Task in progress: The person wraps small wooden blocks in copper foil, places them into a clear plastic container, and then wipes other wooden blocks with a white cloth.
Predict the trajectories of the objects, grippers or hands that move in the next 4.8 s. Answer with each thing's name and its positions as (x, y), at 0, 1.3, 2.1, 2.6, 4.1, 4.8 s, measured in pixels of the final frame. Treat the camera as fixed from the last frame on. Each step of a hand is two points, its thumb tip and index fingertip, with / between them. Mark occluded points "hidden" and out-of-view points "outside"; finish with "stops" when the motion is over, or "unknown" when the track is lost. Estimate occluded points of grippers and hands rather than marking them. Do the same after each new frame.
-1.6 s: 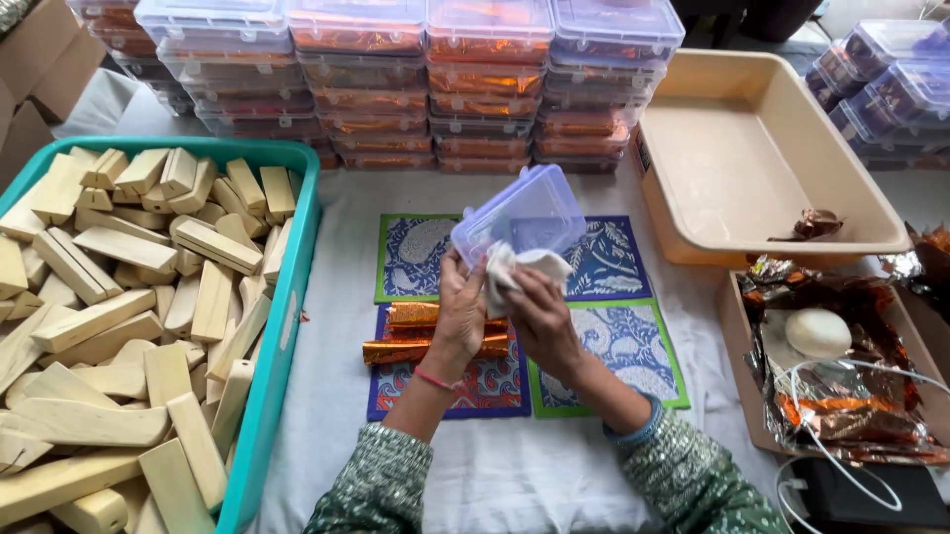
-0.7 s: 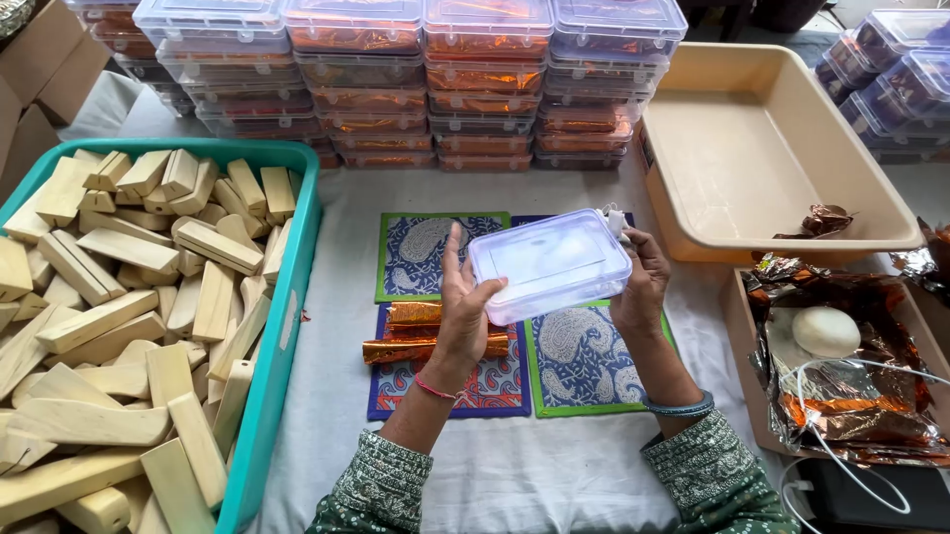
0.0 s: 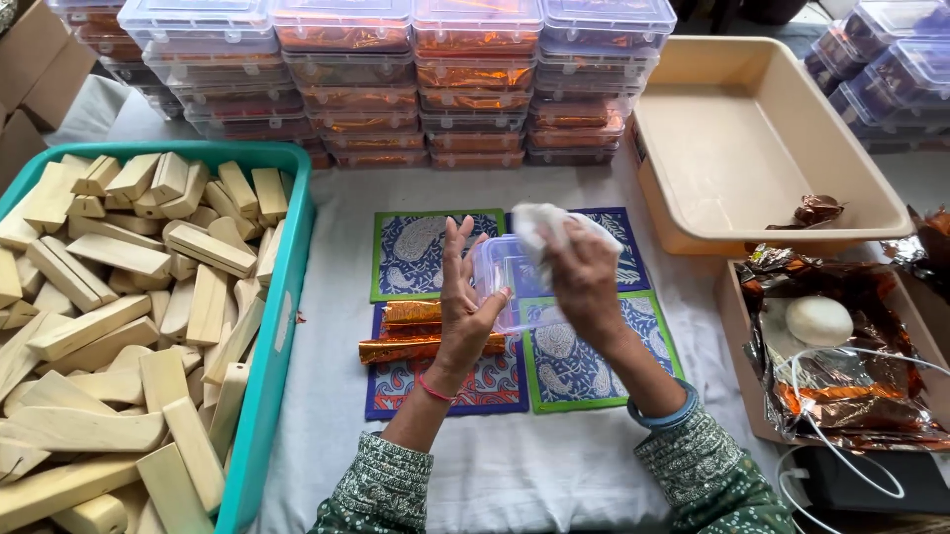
clear plastic container with hinged lid: (512, 279) (539, 248) (540, 249) (538, 251) stops
white cloth: (561, 234) (698, 323) (698, 323) (698, 323) (698, 323) (548, 217)
left hand: (503, 291)/(451, 218) (510, 286)/(502, 216) (505, 290)/(498, 219) (504, 293)/(496, 198) (511, 281)/(487, 205) (510, 288)/(485, 207)
right hand: (548, 261)/(539, 233) (571, 284)/(574, 252) (514, 292)/(505, 280) (511, 260)/(517, 257) (661, 258)/(659, 242) (561, 233)/(555, 222)

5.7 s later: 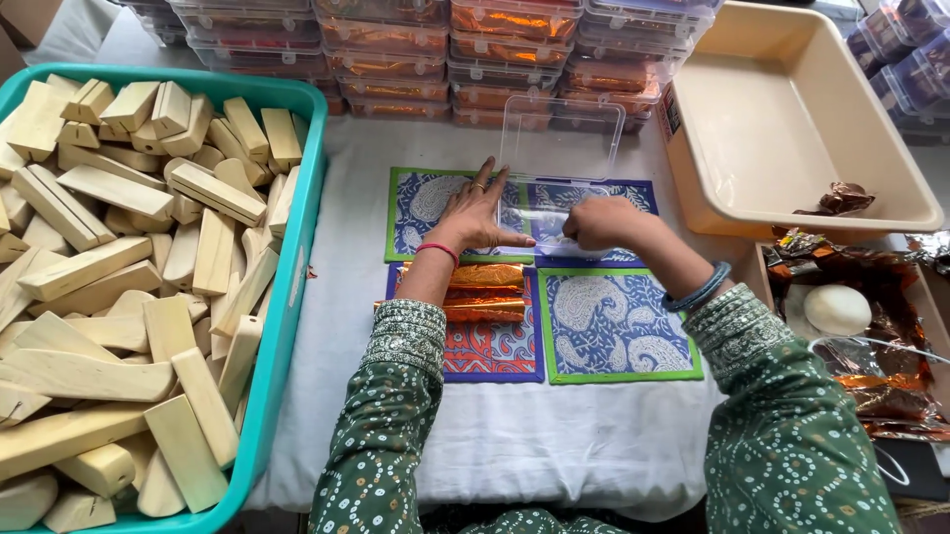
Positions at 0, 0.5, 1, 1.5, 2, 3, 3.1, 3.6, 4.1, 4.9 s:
white cloth: (582, 231) (694, 328) (744, 301) stops
copper foil-wrapped block: (485, 277) (485, 277) (454, 276) (454, 282) (549, 220) (543, 201) (541, 201) (538, 198) (541, 207) (550, 212)
left hand: (532, 252)/(506, 167) (534, 239)/(507, 167) (499, 182)/(497, 173) (499, 185)/(504, 175) (514, 211)/(504, 175) (521, 247)/(505, 175) (521, 247)/(505, 175) (521, 248)/(504, 175) (519, 248)/(501, 174) (510, 218)/(514, 204)
right hand: (583, 238)/(576, 247) (702, 305)/(689, 283) (472, 279)/(477, 272) (470, 295)/(473, 273) (583, 241)/(581, 225) (567, 207)/(562, 190) (567, 207)/(562, 184) (545, 216)/(542, 199) (548, 227)/(542, 195) (569, 231)/(571, 204)

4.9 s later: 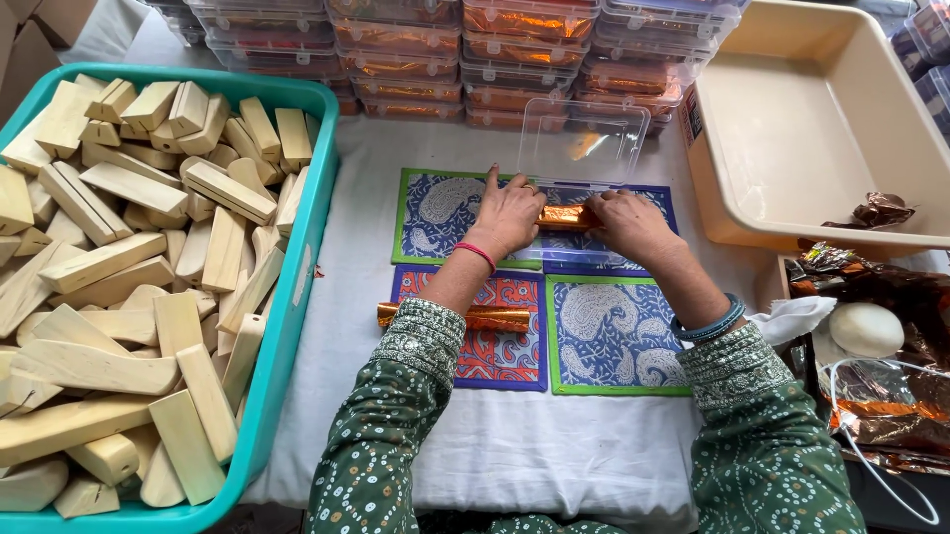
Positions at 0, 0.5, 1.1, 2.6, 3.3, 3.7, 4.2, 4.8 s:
copper foil-wrapped block: (472, 317) (472, 317) (472, 317) (572, 226) (567, 227) (570, 229) stops
left hand: (529, 221)/(534, 207) (533, 218)/(540, 190) (481, 192)/(480, 170) (426, 213)/(427, 201) (447, 224)/(446, 207) (523, 235)/(525, 215) (537, 242)/(531, 223) (533, 240)/(522, 228)
right hand: (589, 237)/(592, 209) (599, 229)/(608, 196) (597, 221)/(599, 202) (596, 237)/(591, 212) (592, 241)/(584, 214) (592, 241)/(584, 216) (646, 238)/(632, 236) (626, 243)/(618, 241)

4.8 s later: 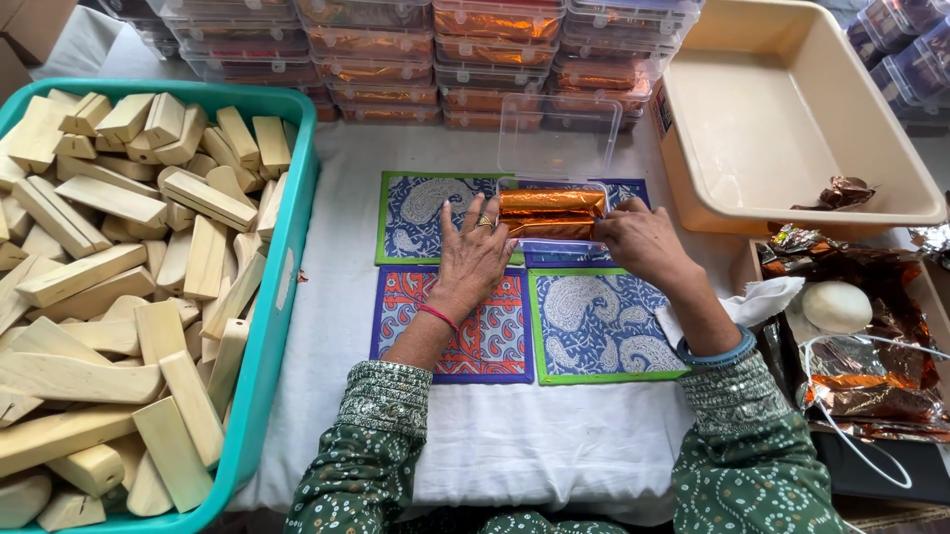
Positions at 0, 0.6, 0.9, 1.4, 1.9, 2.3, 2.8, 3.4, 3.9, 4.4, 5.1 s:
clear plastic container with hinged lid: (552, 217) (554, 213) (554, 212) (556, 213) (563, 215) (560, 216) (554, 213) (529, 228) (530, 228) (530, 227) (521, 226)
copper foil-wrapped block: (551, 202) (551, 202) (551, 202) (548, 197) (565, 196) (560, 198) (553, 197) (528, 215) (524, 216) (529, 214) (517, 215)
copper foil-wrapped block: (555, 228) (548, 225) (539, 217) (553, 224) (566, 224) (563, 226) (554, 224) (528, 244) (529, 243) (530, 242) (518, 242)
left hand: (514, 241)/(502, 230) (511, 253)/(504, 219) (508, 253)/(502, 214) (511, 255)/(504, 216) (532, 209)/(529, 190) (527, 204)/(508, 192) (495, 208)/(486, 174) (466, 236)/(466, 203) (469, 237)/(468, 207) (501, 224)/(493, 202) (439, 209)/(456, 184)
right hand: (605, 240)/(597, 238) (558, 234)/(566, 215) (544, 222)/(547, 213) (577, 205)/(578, 191) (583, 208)/(588, 188) (583, 219)/(603, 208) (614, 166)/(630, 145) (595, 199)/(601, 191) (571, 218)/(573, 217) (565, 214)/(570, 204) (567, 229)/(566, 226)

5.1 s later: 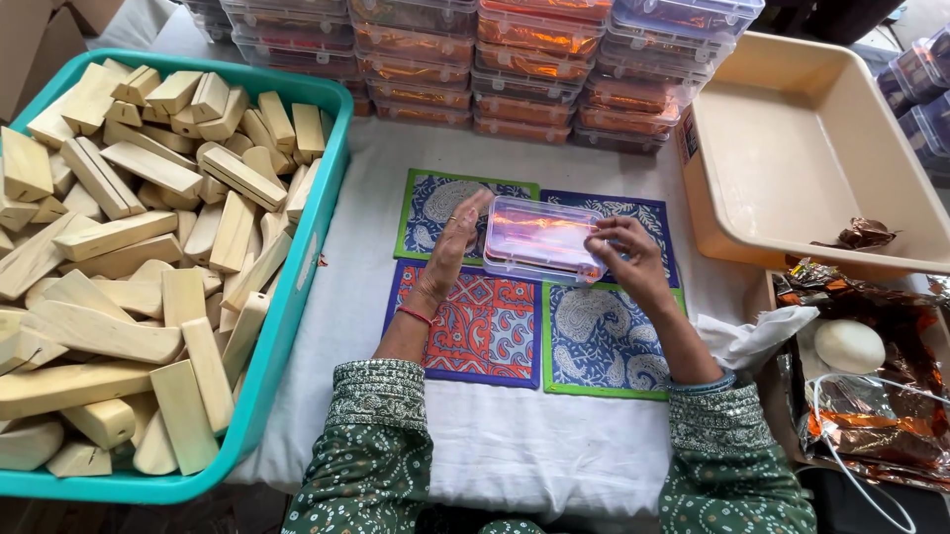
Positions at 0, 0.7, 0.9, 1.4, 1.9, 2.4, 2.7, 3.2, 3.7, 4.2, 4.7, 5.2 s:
clear plastic container with hinged lid: (545, 239) (550, 241) (551, 242) (552, 245) (541, 230) (541, 226) (544, 225) (536, 219) (543, 218) (533, 184) outside outside
copper foil-wrapped block: (543, 227) (548, 228) (549, 229) (549, 233) (542, 217) (542, 210) (544, 208) (534, 203) (533, 186) (531, 167) hidden hidden
copper foil-wrapped block: (542, 254) (545, 253) (546, 253) (546, 256) (538, 242) (537, 236) (540, 233) (533, 227) (532, 212) (530, 196) hidden hidden
left hand: (470, 212)/(487, 191) (517, 281)/(509, 227) (516, 280)/(509, 229) (506, 279)/(503, 219) (494, 229)/(485, 203) (489, 231)/(477, 200) (493, 233)/(483, 205) (485, 224)/(480, 200) (494, 228)/(480, 197) (474, 194)/(470, 196) outside outside
right hand: (592, 245)/(590, 242) (588, 257)/(590, 242) (588, 256)/(590, 243) (617, 239)/(620, 240) (605, 242)/(593, 237) (597, 240)/(587, 227) (601, 240)/(591, 224) (596, 243)/(592, 222) (603, 235)/(597, 223) (611, 232)/(598, 214) (575, 261)/(580, 234) (566, 271)/(567, 239)

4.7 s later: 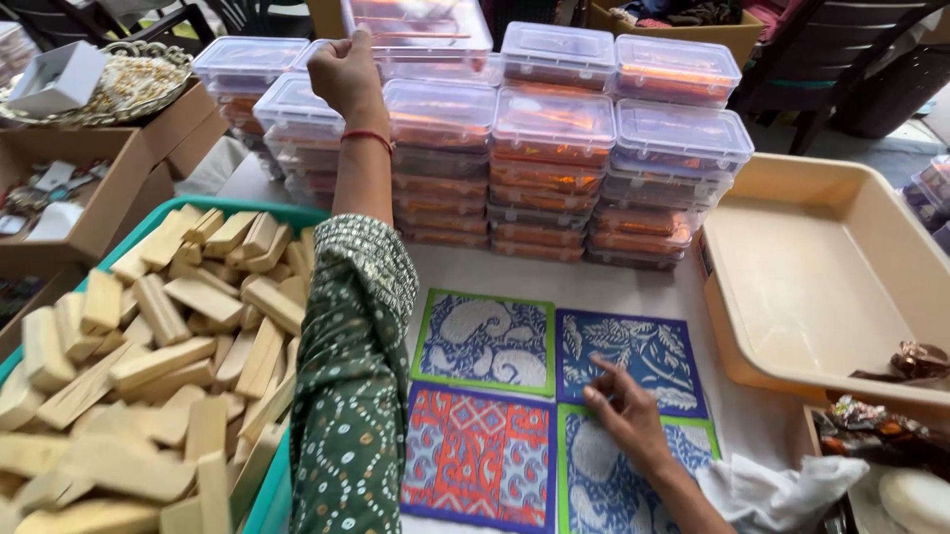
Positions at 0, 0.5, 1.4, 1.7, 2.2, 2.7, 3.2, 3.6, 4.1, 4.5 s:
clear plastic container with hinged lid: (417, 27) (437, 37) (453, 43) (450, 42) hidden hidden hidden hidden hidden hidden
white cloth: (775, 492) (775, 492) (775, 492) (775, 492) (775, 492) (775, 492) (775, 492) (768, 490) (707, 434) (627, 455)
left hand: (360, 25)/(358, 49) (390, 35)/(378, 31) (423, 51)/(409, 32) (433, 105)/(431, 99) (551, 416)/(551, 406) (550, 444)/(556, 425) (548, 445)/(552, 429) (537, 440)/(542, 422) (542, 435)/(546, 422) (483, 410)/(483, 384)
right hand: (590, 394)/(596, 362) (582, 403)/(583, 367) (579, 403)/(580, 367) (573, 393)/(574, 363) (580, 416)/(580, 395) outside outside (755, 528)/(751, 469) (723, 423)/(729, 417) (593, 435)/(616, 411)

